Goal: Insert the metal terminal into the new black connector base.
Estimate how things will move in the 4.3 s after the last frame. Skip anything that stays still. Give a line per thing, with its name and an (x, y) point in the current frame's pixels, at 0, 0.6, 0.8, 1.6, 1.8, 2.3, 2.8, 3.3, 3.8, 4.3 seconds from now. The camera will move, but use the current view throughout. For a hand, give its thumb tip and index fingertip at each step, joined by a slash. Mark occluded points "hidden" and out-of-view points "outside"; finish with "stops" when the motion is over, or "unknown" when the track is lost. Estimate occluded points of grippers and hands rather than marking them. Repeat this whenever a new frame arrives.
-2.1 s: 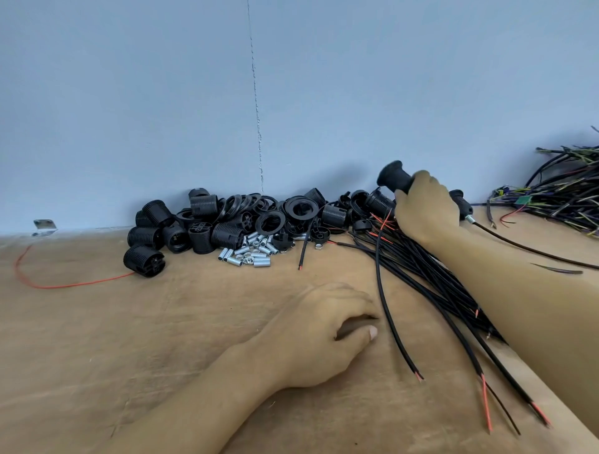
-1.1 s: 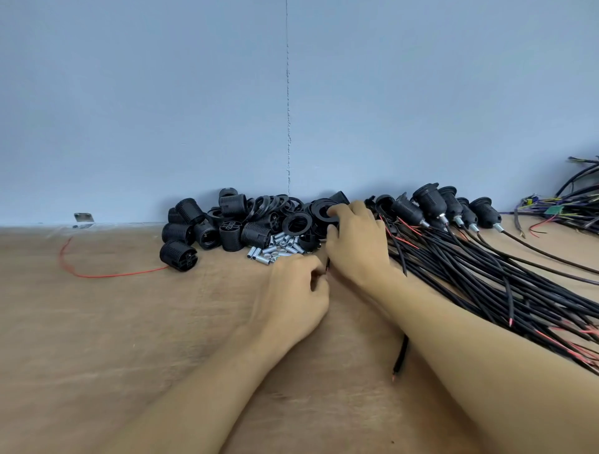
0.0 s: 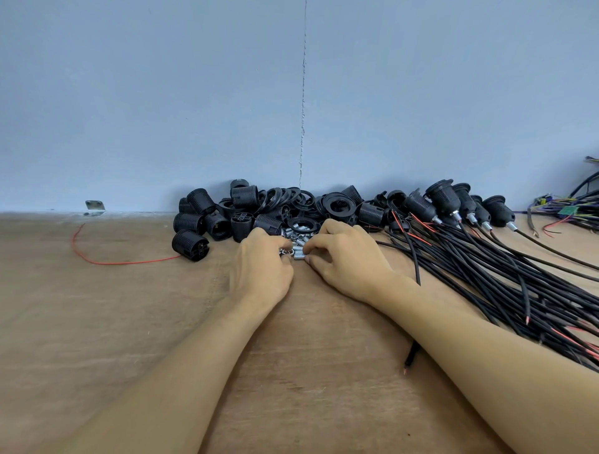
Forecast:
threaded metal terminal tube: (299, 256) (313, 261) (325, 260) (343, 271) (345, 273) (346, 263) (350, 250) (351, 256) (354, 258) (349, 258)
small metal nut: (284, 252) hidden hidden (339, 282) (341, 281) (338, 265) (343, 251) (344, 255) (347, 258) hidden
left hand: (285, 249)/(293, 239) (292, 257)/(299, 259) (308, 268)/(317, 271) (339, 283)/(341, 285) (343, 284)/(348, 284) (339, 267)/(337, 264) (341, 250)/(343, 244) (347, 260)/(348, 246) (345, 259)/(343, 253) (346, 260)/(344, 255)
right hand: (305, 252)/(303, 248) (318, 257)/(316, 251) (333, 255)/(331, 251) (353, 270)/(344, 267) (355, 271)/(345, 268) (352, 265)/(349, 259) (355, 254)/(354, 247) (358, 239)/(358, 273) (357, 240)/(351, 258) (352, 250)/(355, 267)

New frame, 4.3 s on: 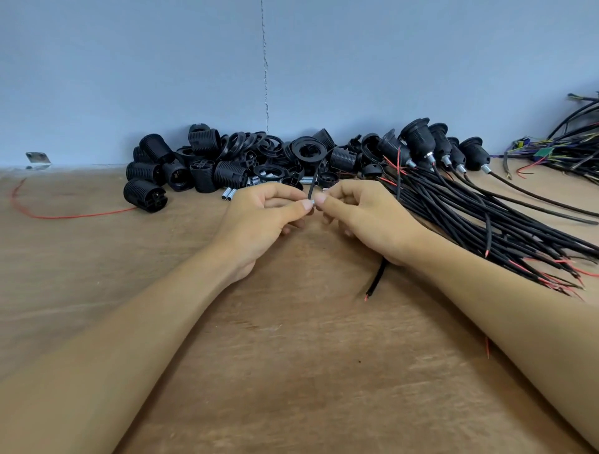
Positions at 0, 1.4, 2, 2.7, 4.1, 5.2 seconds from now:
threaded metal terminal tube: (314, 201) (311, 202) (313, 195) (323, 189) stops
small metal nut: hidden hidden (309, 195) (320, 189) stops
black domed connector base cap: hidden hidden hidden (293, 186) (312, 191) (315, 186)
left hand: (311, 203)/(308, 198) (307, 202)/(304, 197) (311, 199)/(307, 190) (289, 204)/(297, 181) (307, 198)/(315, 184) (307, 196)/(319, 179)
right hand: (316, 192)/(319, 210) (312, 190)/(313, 201) (317, 176)/(318, 201) (330, 174)/(329, 205) (330, 185)/(330, 188) (332, 176)/(332, 192)

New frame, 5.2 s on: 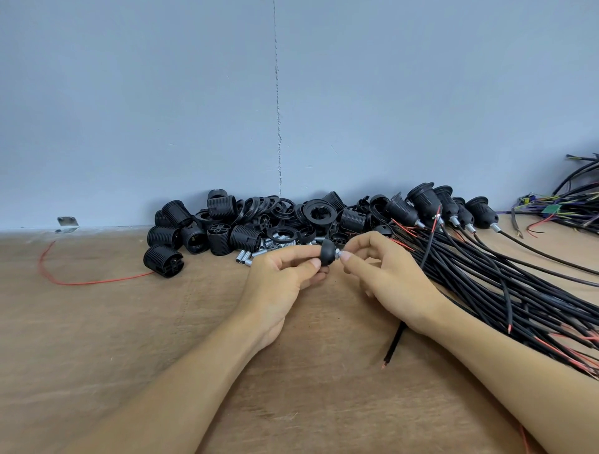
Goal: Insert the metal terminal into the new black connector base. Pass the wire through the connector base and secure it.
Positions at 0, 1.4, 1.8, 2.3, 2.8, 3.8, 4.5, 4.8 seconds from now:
threaded metal terminal tube: (339, 254) (348, 258) (350, 258) hidden hidden hidden (378, 245) hidden
black domed connector base cap: (328, 252) (336, 257) (340, 256) (354, 259) (370, 230) (402, 208) (366, 240) (362, 245)
black cable with red and black leads: hidden hidden hidden hidden (398, 318) (364, 255) (258, 215) (246, 215)
left hand: (320, 262)/(331, 249) (327, 271)/(337, 262) (328, 264)/(337, 252) (343, 268)/(356, 256) (414, 326)/(391, 316) (339, 267)/(355, 264) (309, 237)/(318, 235) (297, 230)/(306, 227)
right hand: (344, 244)/(344, 258) (349, 240)/(356, 280) (351, 242)/(352, 262) (358, 230)/(371, 272) (387, 212)/(378, 253) (429, 198)/(407, 236) (377, 224)/(370, 259) (374, 227)/(374, 264)

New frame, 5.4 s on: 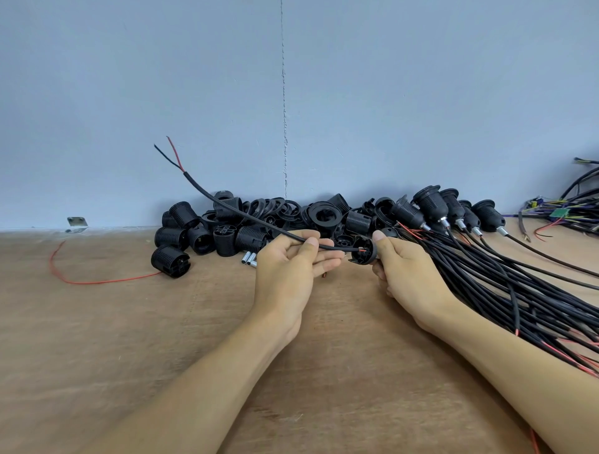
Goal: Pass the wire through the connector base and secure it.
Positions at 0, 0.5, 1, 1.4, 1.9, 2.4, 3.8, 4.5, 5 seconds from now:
threaded metal terminal tube: hidden hidden hidden hidden hidden (352, 249) (319, 252) (334, 263) hidden
small metal nut: hidden hidden hidden hidden hidden hidden (315, 252) (330, 263) hidden
black domed connector base cap: (363, 250) (359, 250) (356, 252) (359, 251) (367, 243) (340, 249) (307, 256) (320, 267) (336, 277)
black cable with red and black leads: (259, 222) (261, 220) (254, 221) (252, 217) (266, 232) (280, 243) (349, 251) (355, 261) (421, 277)
left hand: (311, 238)/(320, 235) (306, 238)/(316, 236) (303, 237)/(310, 233) (311, 240)/(321, 235) (325, 242)/(327, 243) (330, 242)/(332, 247) (307, 246)/(309, 247) (329, 260)/(323, 256) (320, 289)/(310, 243)
right hand: (376, 229)/(379, 271) (370, 230)/(377, 271) (370, 231)/(372, 270) (371, 231)/(371, 270) (377, 224)/(373, 256) (353, 242)/(350, 246) (377, 258)/(380, 219) (354, 262)/(359, 258) (320, 279)/(307, 261)

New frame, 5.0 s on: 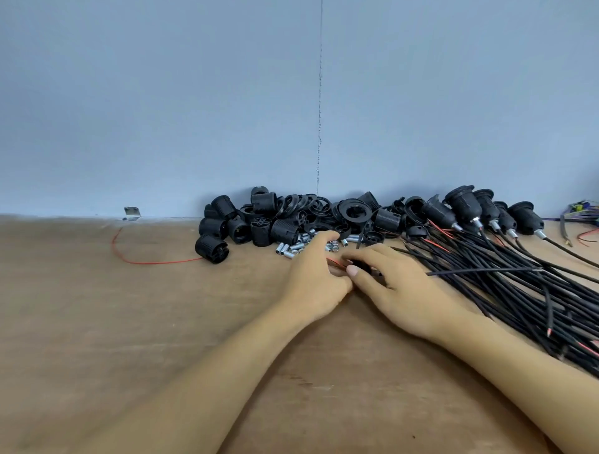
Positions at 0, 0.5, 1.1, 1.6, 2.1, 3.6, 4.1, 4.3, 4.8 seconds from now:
black domed connector base cap: (365, 269) (360, 282) (358, 283) (378, 283) (384, 286) (397, 289) (397, 291) hidden hidden
black cable with red and black leads: (449, 272) (427, 273) (452, 277) (476, 272) (481, 268) (467, 258) (462, 253) stops
black threaded socket body: (212, 248) (212, 248) (218, 247) (339, 262) (341, 276) (339, 267) (340, 268) stops
left hand: (349, 280)/(340, 237) (284, 254)/(294, 230) (235, 256)/(238, 234) (352, 260)/(348, 261) (361, 288)/(350, 264) (355, 279)/(347, 253) (359, 284)/(354, 256) (364, 284)/(359, 256) (361, 286)/(362, 251)
right hand: (349, 270)/(337, 253) (340, 282)/(329, 274) (343, 267)/(335, 275) (361, 262)/(357, 266) (365, 267)/(362, 271) (363, 269)/(370, 284) (364, 266)/(381, 281) (365, 264)/(375, 276) (366, 262)/(371, 271)

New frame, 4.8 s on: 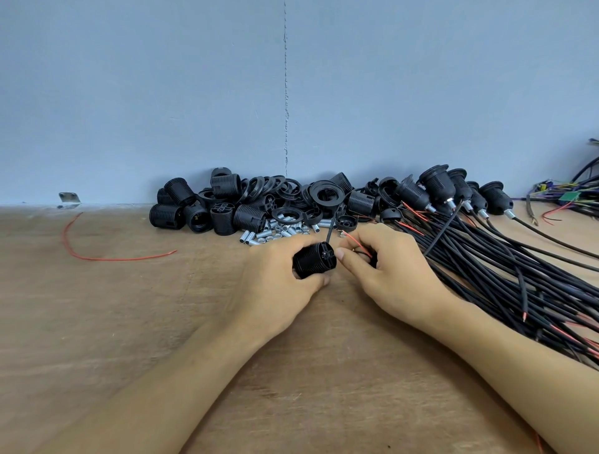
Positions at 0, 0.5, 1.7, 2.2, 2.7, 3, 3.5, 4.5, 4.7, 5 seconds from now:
left hand: (334, 276)/(334, 237) (329, 274)/(330, 252) (328, 272)/(326, 263) (330, 279)/(334, 266) (330, 281)/(337, 264) (323, 272)/(326, 244) (322, 269)/(326, 239) (322, 276)/(329, 247) stops
right hand: (339, 250)/(345, 259) (337, 251)/(352, 265) (340, 260)/(350, 272) (341, 264)/(346, 272) (336, 264)/(348, 276) (337, 259)/(335, 262) (337, 250)/(345, 269) (337, 258)/(346, 267) (336, 261)/(343, 271) (332, 256)/(337, 268)

